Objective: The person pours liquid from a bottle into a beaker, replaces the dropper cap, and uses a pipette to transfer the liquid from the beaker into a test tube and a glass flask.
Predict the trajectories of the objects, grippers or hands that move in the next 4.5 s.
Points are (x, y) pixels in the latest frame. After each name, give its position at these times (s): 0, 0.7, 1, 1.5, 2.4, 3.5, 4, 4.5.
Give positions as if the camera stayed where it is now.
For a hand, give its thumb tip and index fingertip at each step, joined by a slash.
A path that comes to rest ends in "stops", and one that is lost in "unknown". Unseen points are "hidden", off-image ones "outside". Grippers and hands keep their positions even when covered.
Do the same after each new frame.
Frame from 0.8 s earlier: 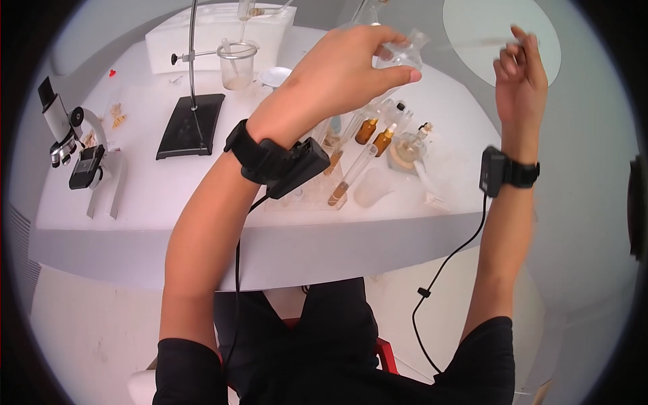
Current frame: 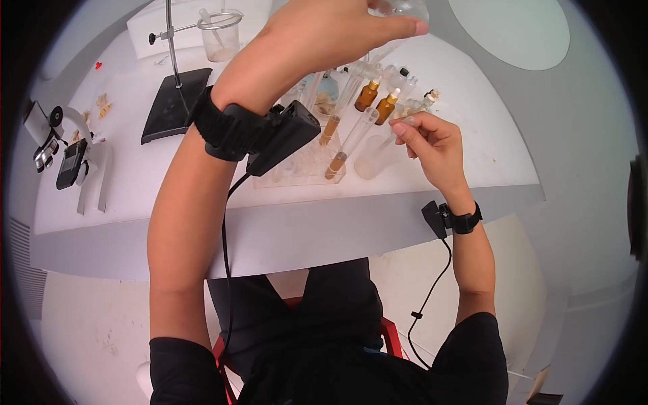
clear plastic pipette: (391, 137) (389, 141) (392, 140) outside outside (401, 138) (399, 140) (399, 143)
left hand: (416, 23)/outside (413, 23)/outside (424, 29)/outside (425, 24)/outside (432, 24)/outside (419, 158)/(418, 140) (384, 156)/(365, 123) (382, 143)/(370, 133)

